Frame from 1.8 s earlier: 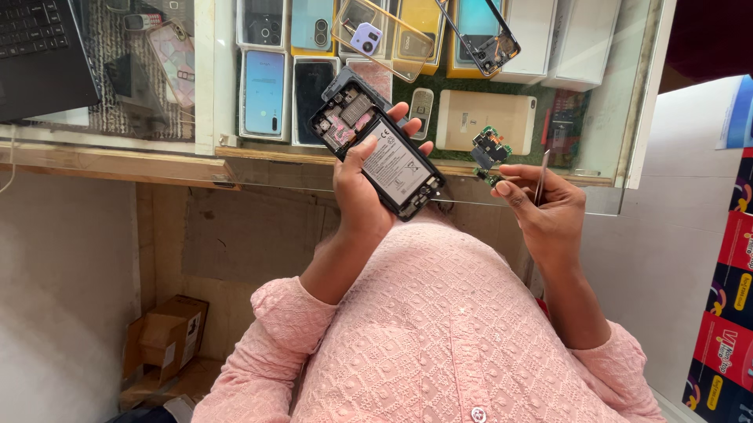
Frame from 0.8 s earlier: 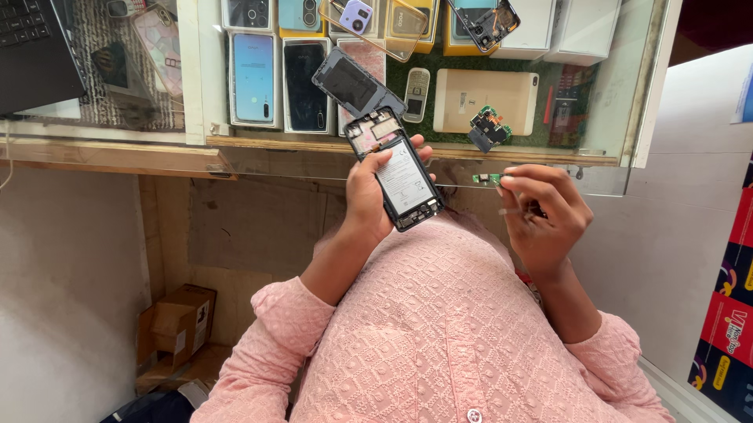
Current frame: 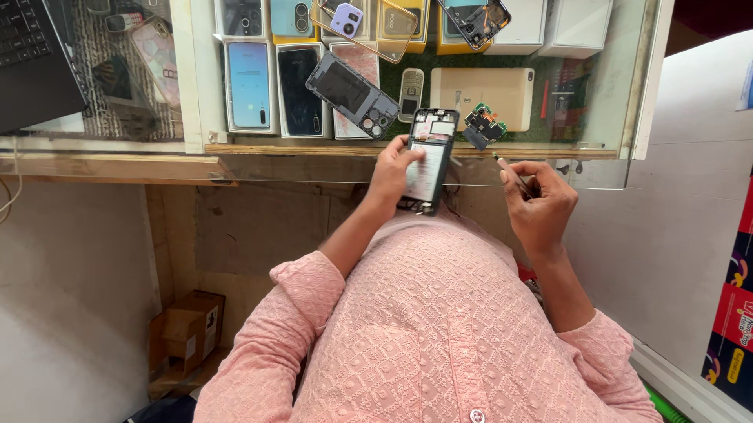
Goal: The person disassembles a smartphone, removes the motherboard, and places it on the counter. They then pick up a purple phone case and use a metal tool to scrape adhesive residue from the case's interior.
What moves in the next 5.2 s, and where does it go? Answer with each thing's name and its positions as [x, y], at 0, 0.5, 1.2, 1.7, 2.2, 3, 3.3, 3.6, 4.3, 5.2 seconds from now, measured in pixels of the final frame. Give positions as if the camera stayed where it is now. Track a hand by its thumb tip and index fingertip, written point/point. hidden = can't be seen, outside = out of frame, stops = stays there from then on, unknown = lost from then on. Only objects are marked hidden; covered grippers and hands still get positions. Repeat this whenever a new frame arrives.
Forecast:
opened phone chassis with battery: [428, 161] [415, 158] [430, 133] [431, 126] [426, 118] [448, 122] stops
small green circuit board: [498, 159] hidden hidden [507, 136] [509, 132] [525, 146] [526, 145] [526, 144] [538, 141] [517, 157]
metal tweezers: [515, 179] [518, 165] [515, 153] [523, 138] [533, 144] [561, 149] [572, 144] [571, 141] [550, 161] [552, 150]
left hand: [421, 146]/[426, 138] [408, 135]/[417, 140] [427, 119]/[412, 114] [439, 137]/[402, 99] [441, 139]/[392, 104] [516, 144]/[518, 136] [520, 147]/[523, 144] [516, 144]/[519, 144] [529, 132]/[530, 127] [469, 127]/[470, 124]
right hand: [506, 170]/[513, 171] [510, 160]/[518, 160] [511, 153]/[518, 150] [508, 142]/[521, 134] [524, 139]/[534, 138] [541, 149]/[536, 157] [541, 155]/[537, 158] [543, 152]/[537, 154] [543, 156]/[553, 148] [526, 160]/[524, 161]

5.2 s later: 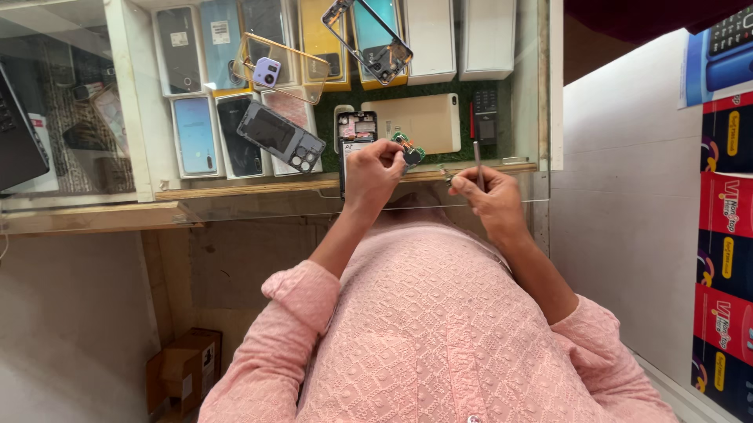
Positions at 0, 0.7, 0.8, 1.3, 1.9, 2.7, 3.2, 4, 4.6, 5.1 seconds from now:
small green circuit board: [448, 177] [454, 171] [452, 171] [442, 173] [444, 174] [449, 170] [453, 176] [461, 174] [434, 167] [437, 171]
metal tweezers: [479, 168] [486, 166] [485, 166] [478, 160] [522, 171] [515, 182] [519, 179] [525, 180] [508, 170] [458, 196]
left hand: [400, 153]/[402, 151] [420, 139]/[419, 136] [426, 148]/[433, 151] [434, 168]/[438, 169] [437, 173]/[436, 167] [438, 170]/[436, 171] [443, 176]/[439, 176] [447, 174]/[449, 172] [424, 171]/[423, 167] [426, 176]/[425, 170]
right hand: [456, 180]/[456, 181] [462, 177]/[462, 177] [462, 178]/[460, 176] [459, 171]/[454, 172] [524, 153]/[492, 169] [496, 179]/[492, 168] [501, 179]/[495, 171] [498, 179]/[498, 176] [483, 169]/[484, 163] [439, 179]/[444, 173]

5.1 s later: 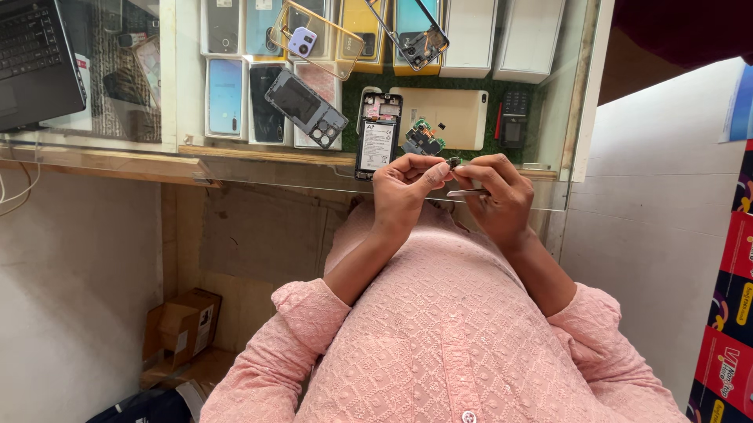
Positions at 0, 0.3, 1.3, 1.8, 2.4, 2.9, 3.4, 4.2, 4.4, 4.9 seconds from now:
small green circuit board: [454, 163] [447, 165] [441, 177] [450, 172] [453, 173] [474, 162] [474, 162] hidden hidden hidden
metal tweezers: [471, 192] [463, 194] [463, 158] [486, 151] [489, 161] [498, 151] [487, 142] [483, 135] stops
hollow phone midframe: [408, 22] [408, 22] [408, 22] [408, 22] [408, 22] [408, 22] [408, 22] [406, 22] [385, 21] [373, 102]
left hand: [442, 167]/[443, 162] [432, 165]/[436, 162] [429, 183]/[429, 175] [433, 179]/[436, 159] [425, 176]/[425, 160] [359, 165]/[362, 156] [339, 164]/[344, 157] [330, 178]/[337, 171] [340, 159]/[350, 148] [375, 135]/[398, 135]
right hand: [454, 171]/[461, 166] [460, 172]/[463, 170] [455, 175]/[451, 176] [467, 172]/[469, 175] [467, 177]/[468, 171] [499, 153]/[506, 148] [507, 140]/[514, 133] [410, 63]/[450, 2] [403, 82]/[442, 26] [415, 151]/[436, 121]

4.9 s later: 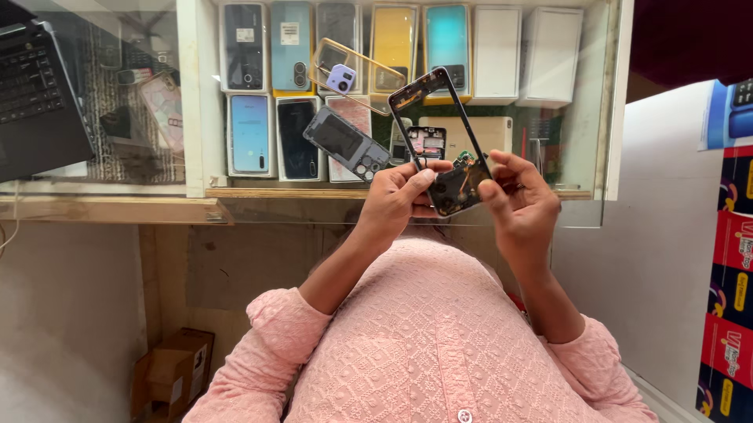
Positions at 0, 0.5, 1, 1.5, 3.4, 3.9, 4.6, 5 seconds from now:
hollow phone midframe: [441, 142] [438, 151] [460, 163] [462, 173] [486, 88] [489, 95] stops
small purple camera cover: [341, 79] [341, 79] [341, 79] [341, 79] [341, 79] [342, 77] [351, 81] [394, 116]
left hand: [430, 170]/[448, 168] [442, 188]/[451, 174] [424, 185]/[458, 184] [391, 164]/[433, 181] outside unknown
right hand: [481, 186]/[494, 155] [474, 189]/[478, 169] [471, 182]/[490, 147] [491, 172]/[488, 161] [483, 97]/[504, 71] [343, 83]/[350, 59] [348, 80]/[357, 66] [402, 97]/[401, 104]

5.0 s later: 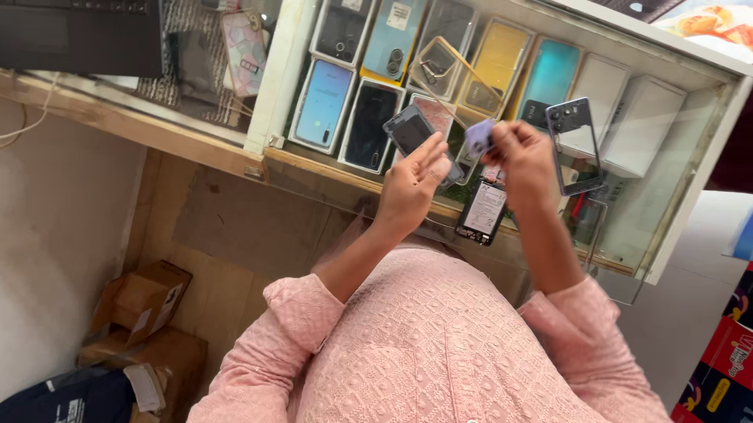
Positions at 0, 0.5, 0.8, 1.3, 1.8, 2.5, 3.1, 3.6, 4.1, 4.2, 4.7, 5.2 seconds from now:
small purple camera cover: [480, 137] [479, 168] [479, 184] [469, 173] [481, 102] stops
purple phone back cover with gray interior: [418, 140] [418, 140] [418, 140] [418, 140] [418, 140] [427, 135] [434, 176] [439, 225] [427, 328] [426, 337] [428, 346] [410, 240]
left hand: [450, 163]/[448, 138] [473, 175]/[485, 175] [468, 177]/[480, 180] [467, 173]/[471, 165] [385, 170]/[392, 165] [396, 182]/[395, 168] [418, 181]/[419, 195] [429, 220]/[428, 225] [423, 336]/[405, 340] [421, 343]/[404, 348] [420, 295]/[420, 377] [386, 250]/[398, 246]
right hand: [493, 121]/[488, 127] [487, 129]/[489, 133] [494, 133]/[494, 131] [474, 156]/[471, 157] [491, 116]/[502, 104] [425, 169]/[444, 162] [445, 200]/[437, 213] [444, 248]/[438, 254] [456, 365]/[443, 362] [452, 372]/[440, 369] [450, 336]/[450, 321] [454, 244]/[445, 239]

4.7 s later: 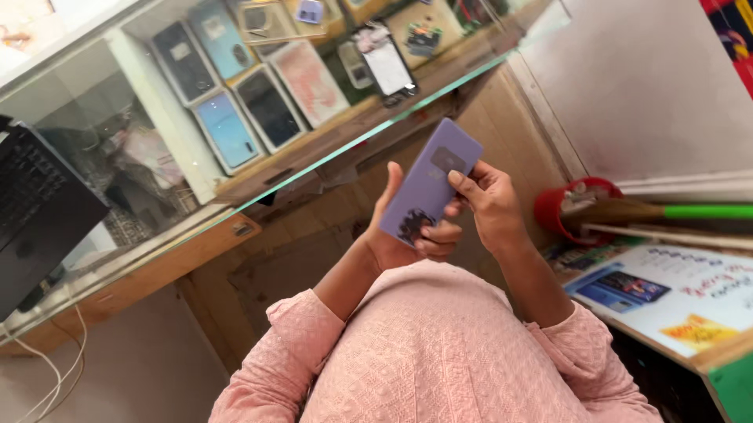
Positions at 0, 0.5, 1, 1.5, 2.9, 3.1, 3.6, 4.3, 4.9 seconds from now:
metal tweezers: [485, 3] [485, 3] outside outside [371, 43] [356, 66] [345, 81] [330, 86] [333, 101]
purple phone back cover with gray interior: [431, 183] [349, 137] [314, 116] [292, 74] [278, 132] [285, 134] [286, 134] [289, 146] [292, 152]
left hand: [388, 157]/[446, 208] [351, 166]/[363, 160] [316, 140]/[333, 128] [267, 102]/[333, 106] [285, 120]/[292, 89] [287, 121]/[295, 95] [291, 110]/[298, 100] [304, 117]/[314, 112] [307, 125]/[317, 122]
right hand: [452, 172]/[446, 165] [393, 115]/[388, 122] [474, 1]/outside outside [382, 34]/[368, 43] [377, 49]/[354, 60] [354, 83]/[340, 73] [342, 86]/[335, 82] [352, 94]/[339, 93]

